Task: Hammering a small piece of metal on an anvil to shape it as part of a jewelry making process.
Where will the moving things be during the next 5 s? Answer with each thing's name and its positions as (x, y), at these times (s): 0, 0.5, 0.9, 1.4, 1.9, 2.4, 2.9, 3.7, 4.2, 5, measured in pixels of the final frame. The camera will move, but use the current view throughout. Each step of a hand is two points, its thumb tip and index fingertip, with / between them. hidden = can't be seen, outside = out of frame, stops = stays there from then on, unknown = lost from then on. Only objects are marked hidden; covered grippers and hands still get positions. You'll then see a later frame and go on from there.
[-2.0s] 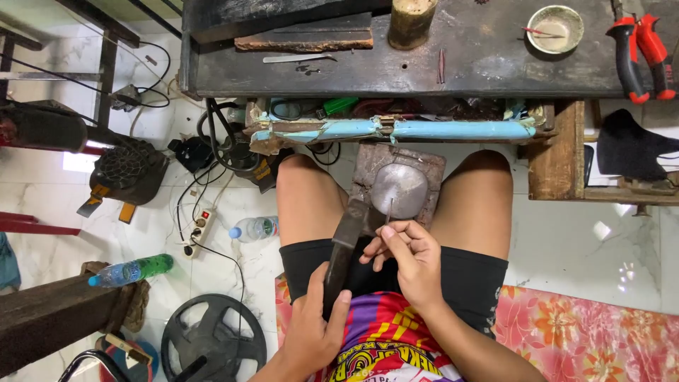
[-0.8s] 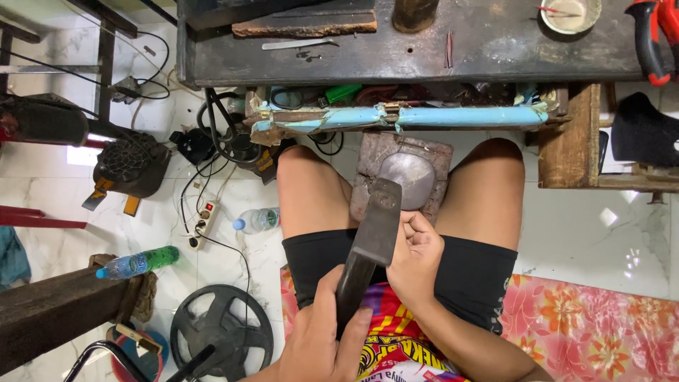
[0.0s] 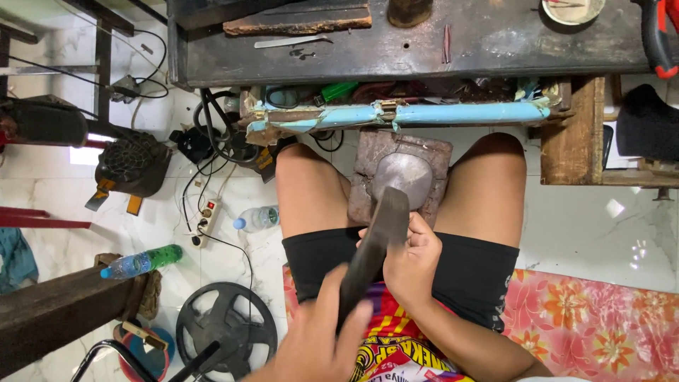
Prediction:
dark-handled steel hammer: (367, 265) (367, 261) (361, 273) (361, 254) (369, 262) (359, 255) (362, 254) (350, 241) (348, 242) (365, 254)
left hand: (365, 305)/(356, 265) (364, 307)/(357, 268) (361, 313)/(353, 267) (361, 295)/(355, 261) (364, 308)/(358, 264) (359, 296)/(354, 259) (359, 291)/(356, 260) (357, 267)/(347, 274) (354, 269)/(356, 261) (363, 288)/(361, 252)
right hand: (386, 222)/(381, 230) (391, 223)/(385, 238) (393, 221)/(388, 239) (396, 217)/(391, 241) (388, 223)/(379, 227) (395, 218)/(397, 240) (397, 217)/(396, 245) (400, 219)/(386, 225) (399, 220)/(381, 226) (399, 216)/(401, 247)

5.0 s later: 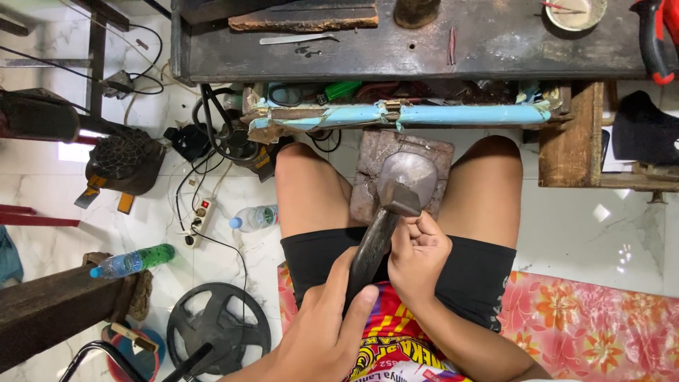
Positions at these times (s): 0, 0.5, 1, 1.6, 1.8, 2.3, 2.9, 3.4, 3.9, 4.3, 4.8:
dark-handled steel hammer: (370, 251) (372, 254) (376, 255) (373, 256) (367, 251) (341, 239) (356, 236) (357, 230) stops
left hand: (370, 285)/(366, 249) (368, 296)/(359, 251) (371, 298)/(367, 255) (369, 295)/(360, 253) (365, 290)/(360, 252) (341, 268)/(343, 249) (356, 256)/(350, 248) (358, 250)/(351, 243) stops
right hand: (403, 214)/(405, 245) (399, 215)/(398, 240) (403, 223)/(385, 219) (405, 219)/(412, 248) (405, 218)/(413, 248) (397, 215)/(384, 222) (400, 223)/(401, 222) (396, 221)/(410, 217) (390, 222)/(398, 217) (399, 221)/(417, 215) (397, 214)/(405, 206)

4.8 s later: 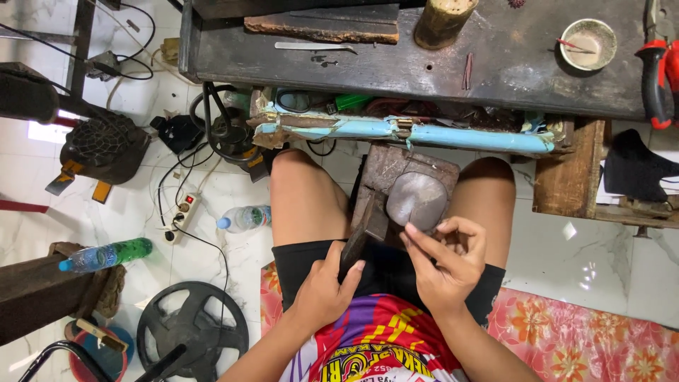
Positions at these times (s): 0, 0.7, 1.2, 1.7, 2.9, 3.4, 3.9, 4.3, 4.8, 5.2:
dark-handled steel hammer: (358, 242) (341, 272) (355, 271) (353, 272) (343, 250) stops
small thin metal rod: (412, 214) (376, 240) hidden hidden (418, 222) (420, 227) (420, 226) (417, 221) stops
left hand: (359, 265)/(350, 258) (340, 302)/(336, 292) (353, 301)/(348, 286) (351, 304)/(347, 290) (343, 275)/(338, 267) (344, 275)/(339, 272) stops
right hand: (404, 234)/(415, 227) (372, 251)/(367, 246) (378, 250)/(373, 267) (376, 250)/(371, 262) (423, 232)/(440, 246) (422, 250)/(439, 248) (417, 246)/(424, 242) (427, 239)/(432, 235) (418, 242)/(428, 237) (408, 246)/(419, 238)

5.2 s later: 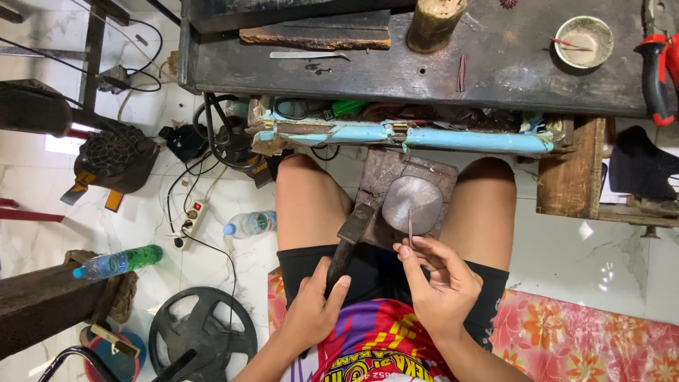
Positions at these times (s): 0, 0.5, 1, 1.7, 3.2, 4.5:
dark-handled steel hammer: (344, 254) (344, 253) (344, 253) (344, 253) (348, 277) (343, 257)
small thin metal rod: (411, 226) (407, 227) (408, 228) (409, 229) hidden (396, 247)
left hand: (345, 279)/(338, 280) (345, 279)/(337, 280) (346, 279)/(336, 282) (346, 279)/(338, 283) (347, 305)/(340, 285) (342, 288)/(341, 275)
right hand: (405, 250)/(415, 242) (402, 254)/(412, 243) (415, 249)/(395, 247) (420, 249)/(433, 236) (370, 258)/(363, 266) (389, 267)/(385, 268)

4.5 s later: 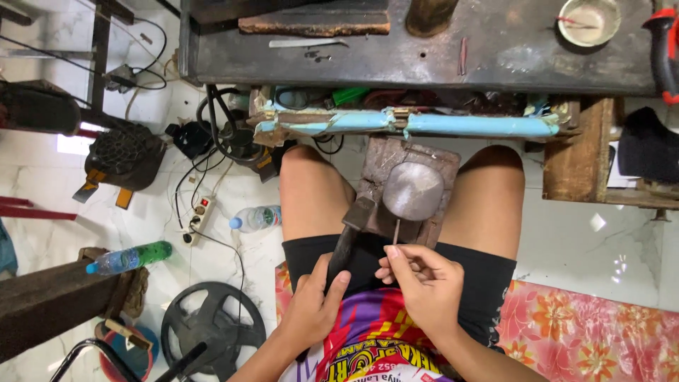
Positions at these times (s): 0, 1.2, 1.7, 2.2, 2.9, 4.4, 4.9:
dark-handled steel hammer: (345, 244) (349, 240) (348, 241) (349, 241) (348, 239) (353, 259) (352, 256)
small thin metal rod: (397, 231) (415, 208) (418, 210) (415, 210) hidden hidden hidden
left hand: (345, 274)/(344, 262) (348, 266)/(346, 263) (348, 266)/(347, 258) (348, 266)/(346, 257) (348, 267)/(347, 263) (349, 292)/(347, 266) (350, 288)/(346, 263)
right hand: (390, 251)/(386, 253) (413, 231)/(419, 229) (413, 232)/(428, 226) (414, 235)/(422, 230) (417, 241)/(415, 238) (371, 245)/(366, 246) (368, 243)/(362, 245)

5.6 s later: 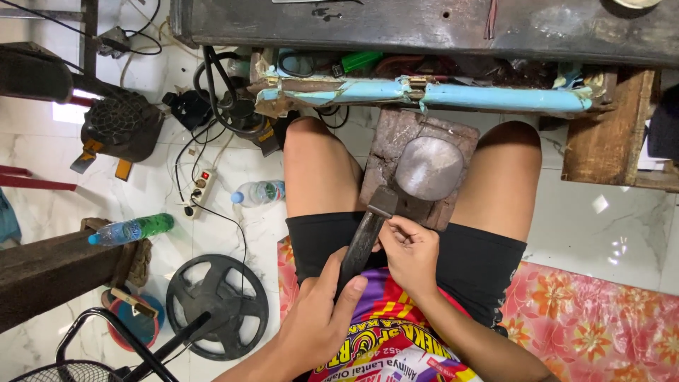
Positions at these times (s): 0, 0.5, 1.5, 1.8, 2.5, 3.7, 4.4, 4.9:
dark-handled steel hammer: (362, 242) (358, 244) (354, 225) (354, 225) (352, 223) (359, 239) (352, 220) (352, 217)
small thin metal rod: hidden hidden (422, 198) (423, 202) (419, 204) hidden (411, 209) (426, 198)
left hand: (359, 279)/(354, 250) (355, 280)/(352, 252) (352, 252)/(352, 238) (352, 252)/(352, 238) (349, 255)/(351, 237) (358, 273)/(358, 250) (349, 247)/(353, 233) (351, 242)/(353, 227)
right hand: (384, 225)/(377, 240) (381, 223)/(374, 234) (430, 208)/(412, 208) (430, 213)/(412, 211) (418, 221)/(404, 221) (382, 218)/(374, 241) (409, 229)/(402, 232) (414, 228)/(420, 221)

